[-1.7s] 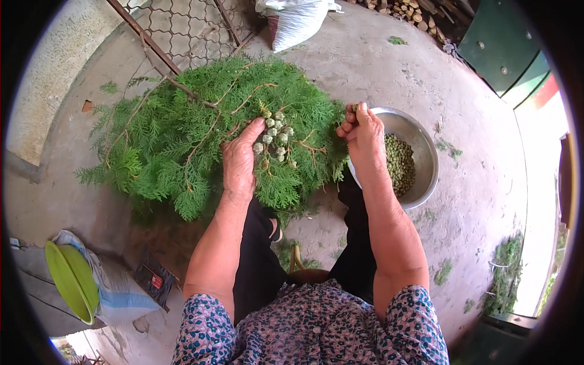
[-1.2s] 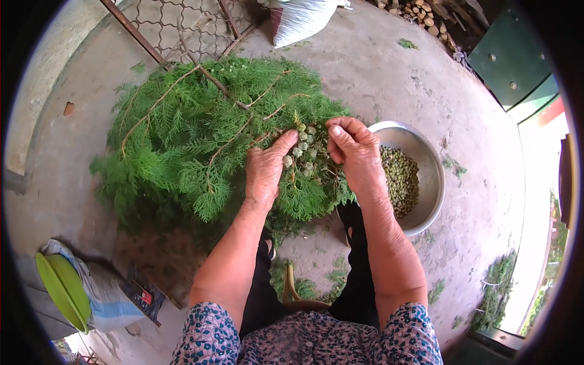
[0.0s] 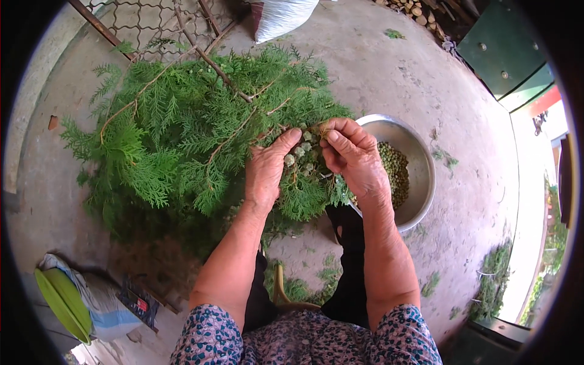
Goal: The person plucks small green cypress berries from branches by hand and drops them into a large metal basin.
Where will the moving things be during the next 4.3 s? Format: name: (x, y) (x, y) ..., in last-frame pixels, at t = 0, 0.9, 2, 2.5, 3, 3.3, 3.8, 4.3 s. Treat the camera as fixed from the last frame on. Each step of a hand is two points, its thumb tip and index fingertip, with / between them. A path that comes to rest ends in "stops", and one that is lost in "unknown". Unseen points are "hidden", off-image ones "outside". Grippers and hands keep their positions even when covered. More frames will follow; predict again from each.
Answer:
leafy cypress branch: (239, 132) (254, 130) (250, 130) (250, 128) (256, 130) (249, 129) (250, 134) (246, 133)
left hand: (299, 130)/(293, 124) (291, 127)/(301, 130) (296, 138)/(295, 136) (295, 138)/(293, 133) (298, 142)/(297, 135) (293, 137)/(293, 137) (295, 140)/(296, 139) (286, 134)/(290, 139)
right hand: (334, 129)/(326, 129) (322, 139)/(322, 133) (317, 139)/(313, 138) (324, 135)/(315, 135) (313, 142)/(308, 145) (338, 126)/(331, 125) (309, 146)/(306, 142) (330, 133)/(324, 129)

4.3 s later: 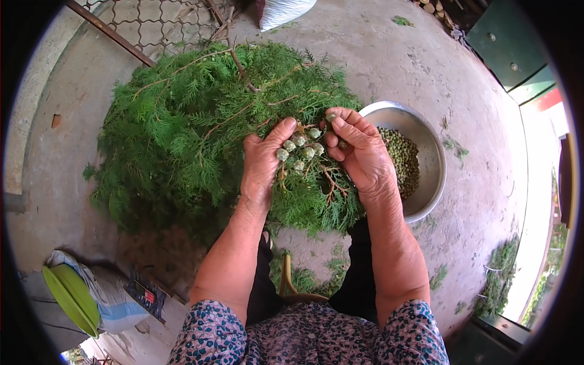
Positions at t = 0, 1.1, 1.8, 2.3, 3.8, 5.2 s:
left hand: (292, 119)/(298, 124) (307, 136)/(306, 131) (284, 119)/(283, 120) (283, 118)/(286, 123) (296, 123)/(293, 122) (298, 127)/(292, 123)
right hand: (339, 118)/(333, 114) (339, 115)/(332, 115) (315, 155)/(304, 135) (321, 140)/(318, 128) (315, 143)/(317, 134) (315, 135)/(315, 133)

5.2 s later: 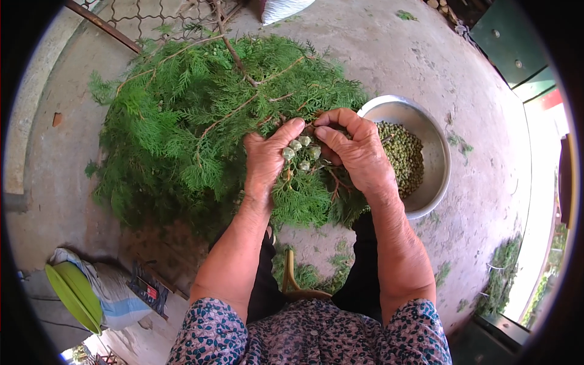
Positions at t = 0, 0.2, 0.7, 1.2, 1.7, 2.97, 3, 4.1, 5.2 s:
leafy cypress branch: (251, 114) (246, 111) (244, 115) (244, 110) (253, 115) (310, 144) (311, 144) (297, 143) (287, 153)
left hand: (301, 120)/(295, 116) (293, 115)/(294, 114) (278, 102)/(287, 112) (288, 109)/(293, 116) (300, 109)/(306, 121) (316, 137)/(306, 113) (316, 139)/(307, 113) (280, 112)/(279, 113) (274, 110)/(276, 117)
right hand: (319, 127)/(318, 126) (370, 106)/(361, 101) (450, 122)/(449, 111) (431, 111)/(440, 103) (344, 134)/(338, 123) (358, 127)/(350, 120) (358, 127)/(350, 120) (339, 134)/(332, 122) (294, 139)/(303, 116)

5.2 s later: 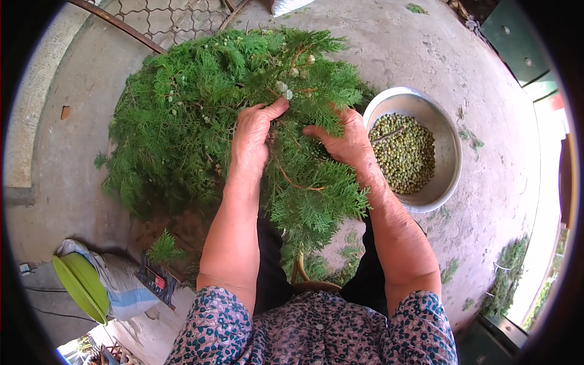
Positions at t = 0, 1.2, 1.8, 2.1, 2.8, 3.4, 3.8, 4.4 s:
leafy cypress branch: (299, 141) (288, 134) (281, 132) (279, 132) (286, 134) (274, 121) (275, 121) (274, 126)
handful of green cypress berries: hidden hidden (349, 114) (326, 122) hidden hidden hidden hidden
left hand: (286, 98)/(287, 105) (265, 99)/(269, 99) (250, 99)/(257, 98) (252, 99)/(262, 100) (262, 101)/(266, 101) (246, 89)/(242, 98) stops
right hand: (306, 127)/(316, 104) (317, 110)/(314, 116) (361, 92)/(356, 98) (302, 132)/(303, 119) (307, 126)/(312, 113) (348, 119)/(336, 126) (307, 138)/(303, 132) (308, 132)/(312, 147)

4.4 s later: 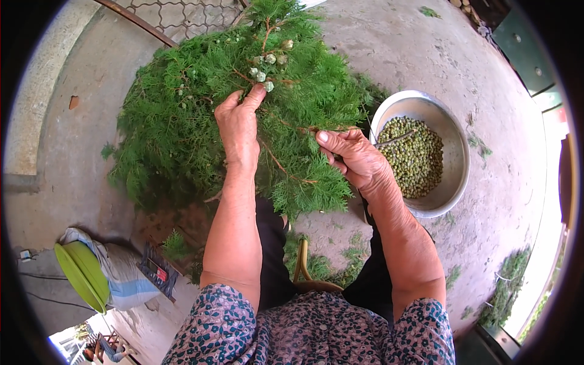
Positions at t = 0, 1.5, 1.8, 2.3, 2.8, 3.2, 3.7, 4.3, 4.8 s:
leafy cypress branch: (285, 123) (303, 141) (310, 142) (321, 141) (329, 146) (318, 142) (325, 149) stops
handful of green cypress berries: hidden hidden hidden (423, 148) (431, 138) (438, 130) hidden hidden hidden
left hand: (260, 83)/(255, 95) (334, 130)/(320, 120) (340, 136)/(329, 125) (349, 136)/(336, 123) (350, 136)/(342, 129) (338, 131)/(325, 120) (346, 138)/(336, 129) (339, 131)/(323, 119) (342, 132)/(328, 126)
right hand: (319, 132)/(323, 147) (360, 125)/(362, 107) (368, 127)/(370, 116) (426, 126)/(418, 120) (403, 141)/(403, 126) (440, 127)/(440, 119) (377, 140)/(383, 127) (388, 137)/(384, 137) (379, 134)/(375, 139)

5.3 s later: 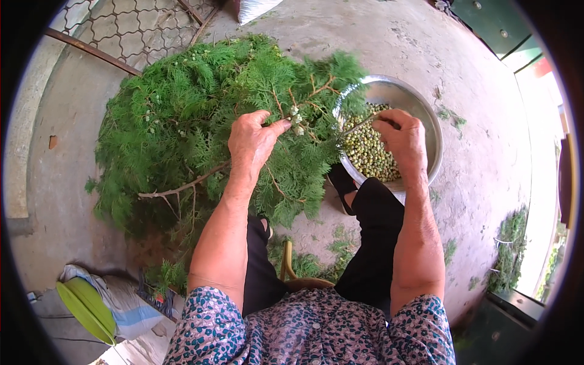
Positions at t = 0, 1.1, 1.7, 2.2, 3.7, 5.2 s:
leafy cypress branch: (269, 146) (270, 148) (275, 146) (287, 140) (237, 122) (163, 211)
left hand: (285, 122)/(267, 118) (293, 127)/(270, 133) (301, 127)/(284, 130) (286, 119)/(271, 116) (200, 98)/(209, 100) (104, 218)/(114, 180)
right hand: (377, 125)/(378, 116) (387, 114)/(382, 100) (317, 130)/(319, 123) (337, 130)/(332, 125) (424, 108)/(429, 103) (337, 172)/(341, 164)

